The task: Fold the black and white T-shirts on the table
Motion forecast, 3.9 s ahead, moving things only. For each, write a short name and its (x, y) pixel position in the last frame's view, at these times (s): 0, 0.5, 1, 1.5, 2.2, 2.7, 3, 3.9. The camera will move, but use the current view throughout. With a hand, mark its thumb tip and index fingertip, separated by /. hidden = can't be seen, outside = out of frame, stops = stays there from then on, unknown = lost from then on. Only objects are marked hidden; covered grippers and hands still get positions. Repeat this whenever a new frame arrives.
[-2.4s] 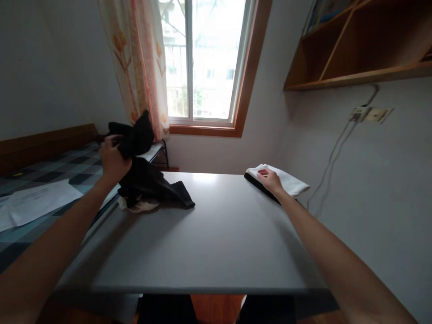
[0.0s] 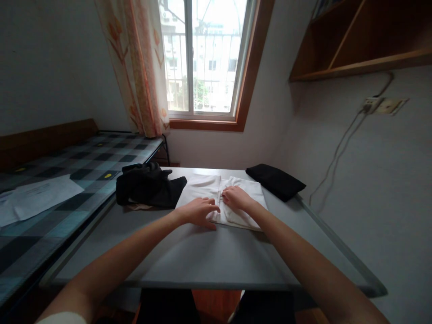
white T-shirt: (220, 198) (225, 216) (224, 211) (225, 189) (198, 195) (145, 198) (144, 196) (136, 193)
black T-shirt with pink lettering: (275, 181) (275, 181) (275, 181) (275, 181) (275, 181) (275, 181) (270, 176) (224, 198)
left hand: (214, 227)/(219, 215) (211, 207)/(209, 207) (217, 204)/(225, 198) (160, 162)/(159, 162) (189, 144)/(187, 153) (146, 173)/(149, 168) (153, 172)/(153, 163) (211, 205)/(226, 184)
right hand: (225, 199)/(225, 201) (226, 191)/(226, 194) (236, 175)/(238, 179) (303, 165)/(305, 165) (244, 148)/(243, 150) (272, 191)/(277, 181) (268, 190)/(267, 189) (227, 194)/(225, 200)

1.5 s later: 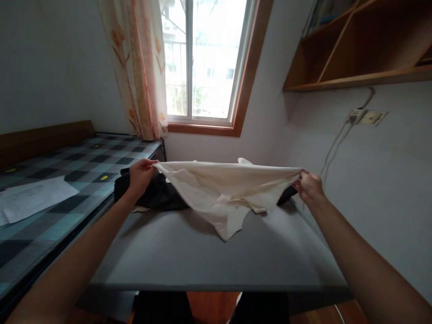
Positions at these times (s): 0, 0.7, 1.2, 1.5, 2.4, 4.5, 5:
white T-shirt: (224, 191) (203, 194) (146, 200) (147, 197) stops
black T-shirt with pink lettering: (287, 195) (287, 195) (287, 195) (266, 180) (226, 199) (237, 197) (232, 207)
left hand: (160, 164)/(159, 165) (189, 149)/(187, 156) (145, 176)/(148, 170) (153, 174)/(152, 166) (209, 207)/(224, 188) (193, 179)/(192, 179) (210, 190)/(212, 166)
right hand: (296, 170)/(298, 171) (241, 153)/(240, 155) (268, 195)/(272, 185) (263, 194)/(263, 193) (225, 196)/(223, 203) (293, 158)/(294, 162) (245, 163)/(242, 167)

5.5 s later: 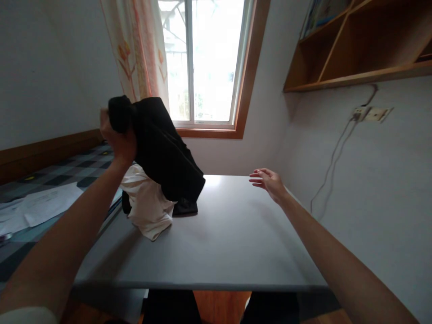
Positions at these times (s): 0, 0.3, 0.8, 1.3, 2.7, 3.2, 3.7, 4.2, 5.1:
black T-shirt with pink lettering: (161, 148) (168, 185) (165, 178) (161, 180) (159, 183) stops
left hand: (136, 122)/(132, 117) (157, 178)/(157, 167) (168, 156)/(165, 144) (177, 195)/(177, 186) (220, 205)/(218, 196) unknown
right hand: (256, 171)/(254, 173) (248, 187)/(246, 188) (244, 188)/(242, 188) (243, 193)/(241, 194) (245, 194)/(247, 193) (236, 199)/(242, 191) unknown

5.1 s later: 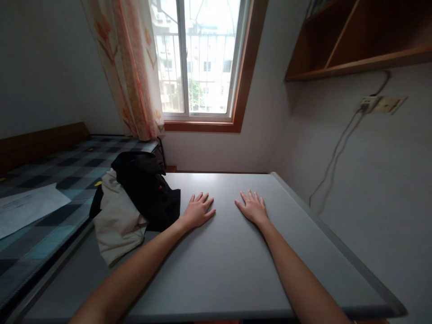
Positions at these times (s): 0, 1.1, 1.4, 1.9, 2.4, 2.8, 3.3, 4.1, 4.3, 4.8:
black T-shirt with pink lettering: (146, 187) (185, 187) (202, 202) (211, 202) (233, 196) (233, 194) (229, 193) (239, 210) (242, 202) (255, 178)
left hand: (215, 211)/(214, 200) (193, 176)/(200, 170) (206, 186)/(208, 173) (199, 194)/(199, 189) (190, 181)/(186, 181) (209, 226)/(223, 202) (197, 181)/(199, 183) (218, 198)/(212, 179) (242, 225)/(231, 204) (215, 178)/(213, 178)

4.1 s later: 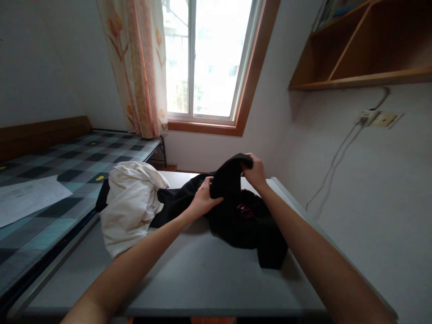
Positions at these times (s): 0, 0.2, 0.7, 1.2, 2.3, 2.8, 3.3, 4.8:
black T-shirt with pink lettering: (242, 212) (246, 204) (259, 181) (228, 225) (234, 214) (230, 221) (231, 205) (238, 242)
left hand: (222, 199)/(216, 180) (245, 226)/(234, 205) (221, 179)/(219, 179) (186, 197)/(186, 194) (196, 179)/(198, 174) (177, 210)/(185, 206) (186, 177)/(185, 172) (199, 191)/(200, 189)
right hand: (240, 161)/(240, 159) (266, 147)/(270, 146) (338, 129)/(349, 119) (291, 195)/(291, 184) (277, 208)/(268, 197) (276, 232)/(269, 228) (268, 198)/(267, 195) unknown

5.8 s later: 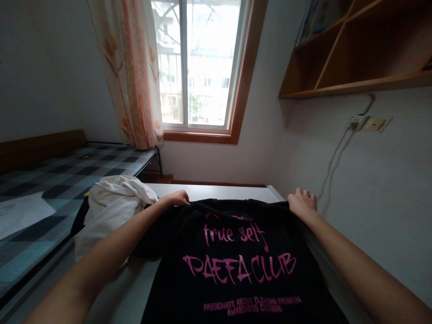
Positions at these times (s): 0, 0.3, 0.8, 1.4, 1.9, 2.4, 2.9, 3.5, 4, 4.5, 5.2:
black T-shirt with pink lettering: (236, 263) (236, 262) (234, 246) (233, 245) (233, 246) (233, 244) (233, 244) (235, 243) (238, 244) (238, 250) (241, 269)
left hand: (190, 205)/(188, 206) (190, 191)/(190, 191) (189, 181)/(188, 175) (191, 188)/(190, 183) (175, 190)/(168, 192) (165, 184)/(164, 182) (202, 204)/(200, 195) unknown
right hand: (286, 201)/(286, 203) (264, 207)/(263, 205) (253, 187)/(257, 179) (247, 197)/(250, 191) (290, 202)/(296, 205) (300, 204)/(302, 206) (263, 208)/(265, 202) (250, 208)/(251, 200) (252, 206)/(253, 198) (278, 230)/(275, 224) (318, 251)/(314, 253)

